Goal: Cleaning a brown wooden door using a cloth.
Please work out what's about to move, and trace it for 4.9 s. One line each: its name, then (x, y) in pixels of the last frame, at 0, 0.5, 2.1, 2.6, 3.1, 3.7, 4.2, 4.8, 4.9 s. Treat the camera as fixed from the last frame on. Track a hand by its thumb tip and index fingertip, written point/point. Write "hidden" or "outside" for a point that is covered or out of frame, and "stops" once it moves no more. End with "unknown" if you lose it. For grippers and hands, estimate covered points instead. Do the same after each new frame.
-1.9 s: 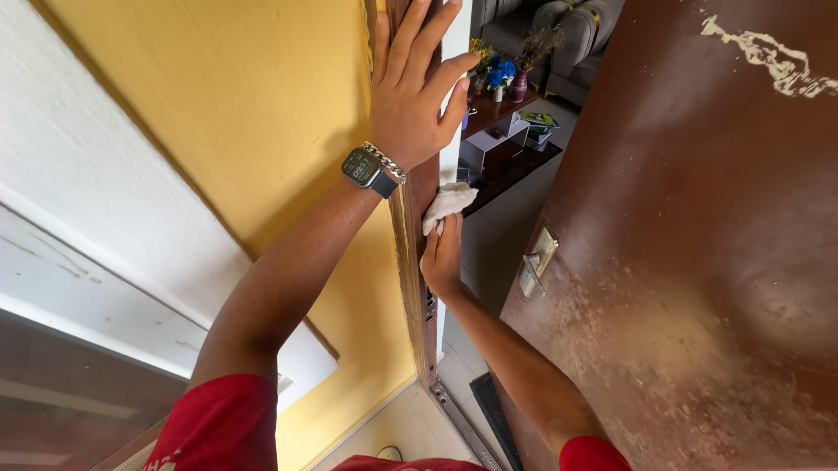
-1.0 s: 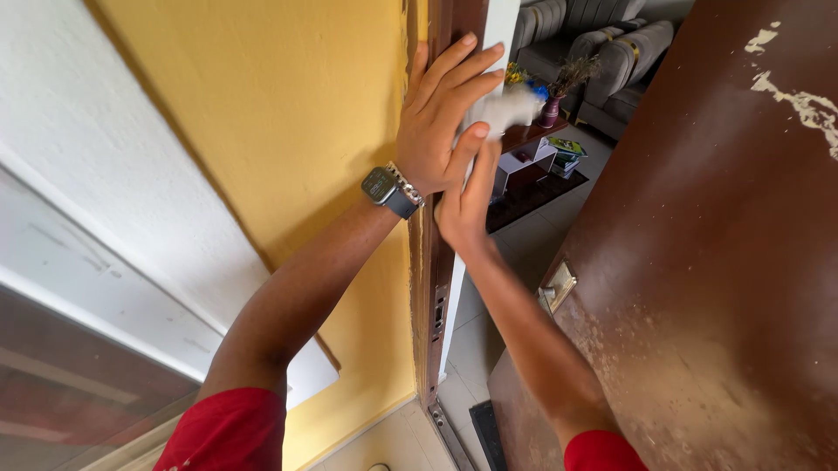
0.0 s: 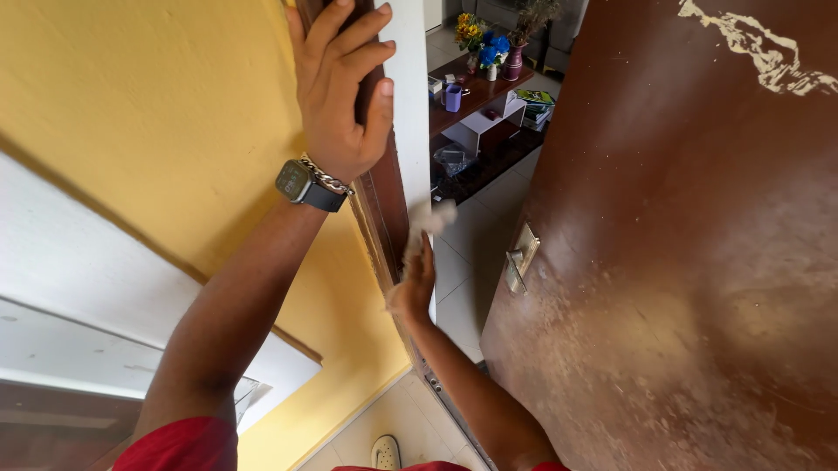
off-white cleaning cloth: (424, 229) (432, 322) (454, 276) (518, 250) (534, 271) (536, 292) (619, 228) (625, 252) (678, 237)
left hand: (384, 75)/(389, 54) (396, 75)/(405, 62) (432, 70)/(432, 66) (427, 89)/(440, 80) (439, 92)/(450, 82) (428, 85)/(436, 83) (457, 74)/(467, 67) (653, 193)/(675, 163) (633, 133)/(620, 85)
right hand: (414, 258)/(425, 241) (449, 294)/(456, 276) (431, 304)/(437, 286) (532, 252)/(537, 244) (526, 291)/(524, 282) (538, 306)/(540, 290) (617, 259)/(617, 240) (632, 280)/(637, 261) (687, 270)/(700, 258)

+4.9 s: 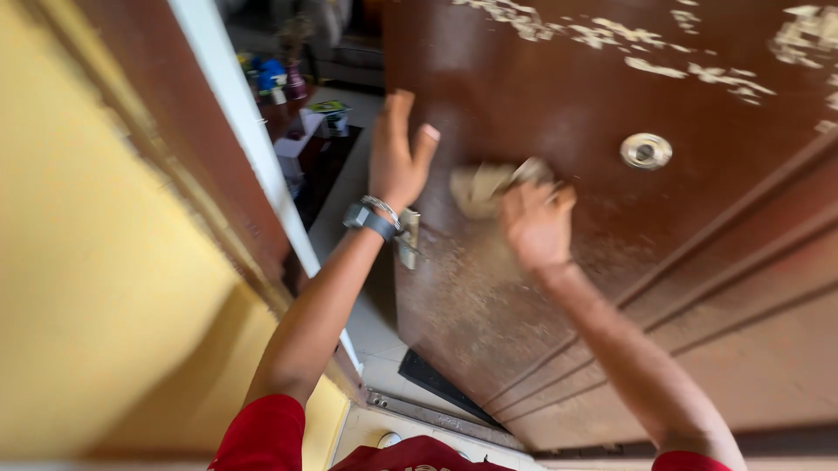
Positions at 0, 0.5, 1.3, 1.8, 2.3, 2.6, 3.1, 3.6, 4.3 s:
off-white cleaning cloth: (498, 187) (578, 135) (753, 131) (672, 263) (652, 178) outside (424, 191) (456, 23) outside
brown wooden door: (596, 209) (544, 209) (551, 222) (561, 224) (565, 208) (570, 198) (571, 189) (575, 199) (561, 219)
left hand: (432, 130)/(405, 94) (374, 79)/(356, 79) (384, 81)/(368, 80) (387, 85)/(372, 81) (384, 81)/(374, 81) (389, 78)/(387, 82) (386, 71)/(392, 65) (396, 78)/(411, 74) (389, 54)/(424, 78)
right hand: (513, 208)/(516, 196) (596, 156)/(581, 122) (754, 174)/(800, 126) (636, 274)/(668, 252) (620, 203)/(664, 172) outside (417, 204)/(411, 172) (402, 1)/outside (415, 17)/outside

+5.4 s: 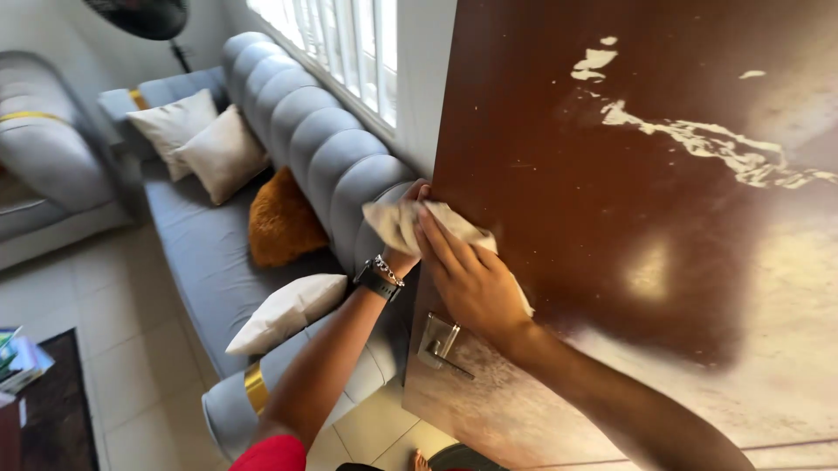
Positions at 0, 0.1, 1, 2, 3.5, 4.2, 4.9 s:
off-white cleaning cloth: (439, 233) (443, 235) (461, 62) (429, 262) (389, 372) (399, 381) (381, 371)
brown wooden door: (628, 242) (619, 237) (495, 291) (497, 282) (422, 310) (417, 310) (404, 315)
left hand: (430, 203)/(423, 183) (423, 188)/(427, 186) (433, 225)/(430, 227) (395, 239)/(438, 256) (455, 228)/(486, 172) (459, 229)/(480, 178) (447, 243)/(469, 194)
right hand: (446, 270)/(428, 219) (450, 280)/(443, 233) (476, 95)/(484, 46) (436, 287)/(440, 260) (398, 393)/(408, 382) (387, 382)/(386, 367) (396, 389)/(396, 381)

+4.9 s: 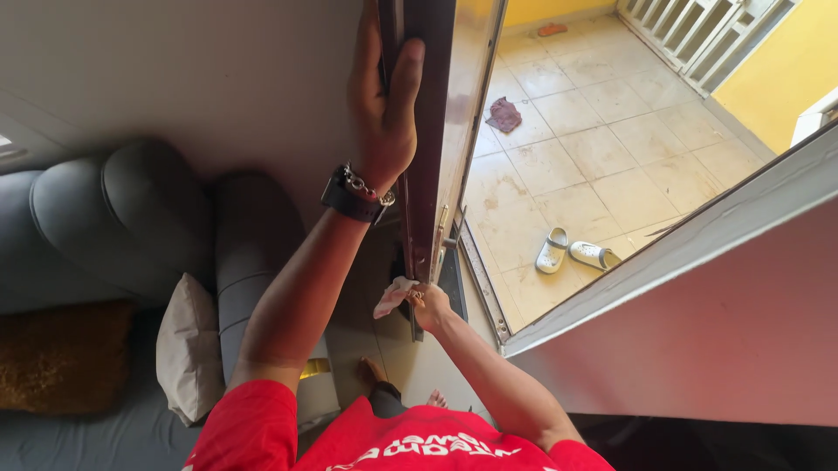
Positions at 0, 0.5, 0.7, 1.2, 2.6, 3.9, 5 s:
off-white cleaning cloth: (395, 296) (410, 265) (433, 214) (422, 273) (419, 80) (430, 95) (407, 195)
brown wooden door: (441, 137) (431, 132) (432, 128) (434, 121) (415, 110) (405, 100) (416, 121)
left hand: (412, 52)/(382, 1) (382, 46)/outside (383, 49)/outside (378, 49)/outside (348, 34)/outside (350, 45)/outside (356, 50)/outside
right hand: (415, 286)/(409, 284) (441, 251)/(446, 239) (442, 219)/(447, 192) (421, 278)/(430, 260) (408, 98)/(433, 18) (433, 104)/(443, 38) (427, 149)/(441, 98)

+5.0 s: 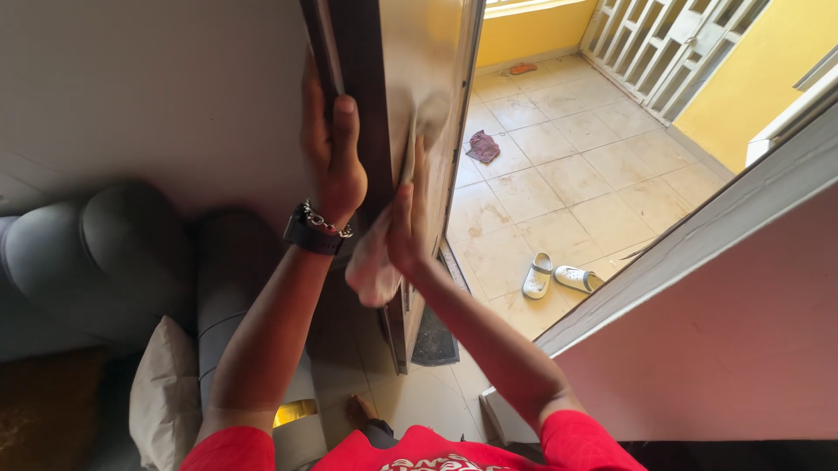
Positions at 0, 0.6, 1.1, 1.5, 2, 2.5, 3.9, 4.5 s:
off-white cleaning cloth: (390, 229) (406, 249) (366, 94) (366, 143) (392, 249) (388, 245) (393, 199) (430, 153)
brown wooden door: (397, 164) (403, 165) (401, 185) (399, 183) (401, 157) (398, 162) (399, 159) (398, 167)
left hand: (343, 105)/(315, 58) (348, 108)/(318, 58) (332, 115)/(333, 73) (311, 136)/(329, 78) (315, 139)/(327, 75) (335, 120)/(331, 75) stops
right hand: (407, 187)/(420, 142) (413, 221)/(424, 188) (360, 129)/(357, 80) (334, 56)/outside (387, 271)/(389, 248) (391, 262)/(386, 243) (385, 213)/(396, 178) (437, 58)/(436, 23)

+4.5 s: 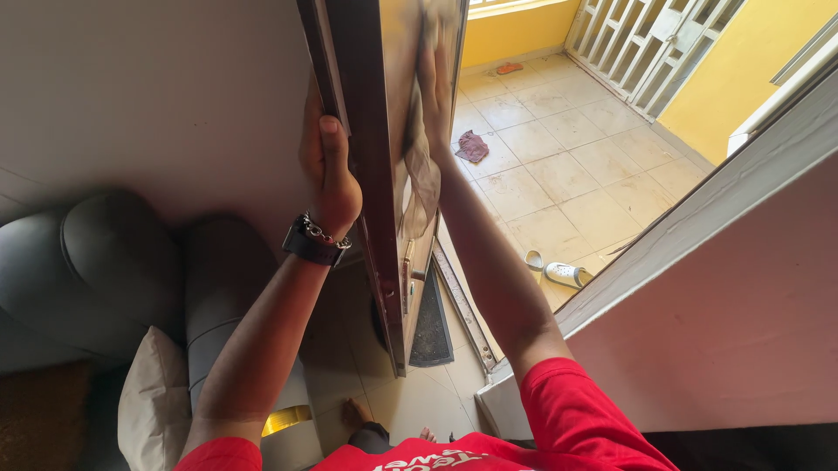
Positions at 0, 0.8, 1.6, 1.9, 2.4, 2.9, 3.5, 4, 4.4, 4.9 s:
off-white cleaning cloth: (420, 150) (414, 129) (411, 248) (417, 181) (420, 222) (376, 94) (381, 200) (367, 71) (372, 75) (403, 208)
right hand: (425, 57)/(423, 23) (422, 63)/(424, 17) (422, 179)/(418, 164) (424, 135)/(427, 101) (435, 164)/(428, 153) (374, 106)/(399, 51) (369, 216)/(359, 199) (354, 101)/(337, 51) (353, 110)/(338, 60) (396, 213)/(408, 171)

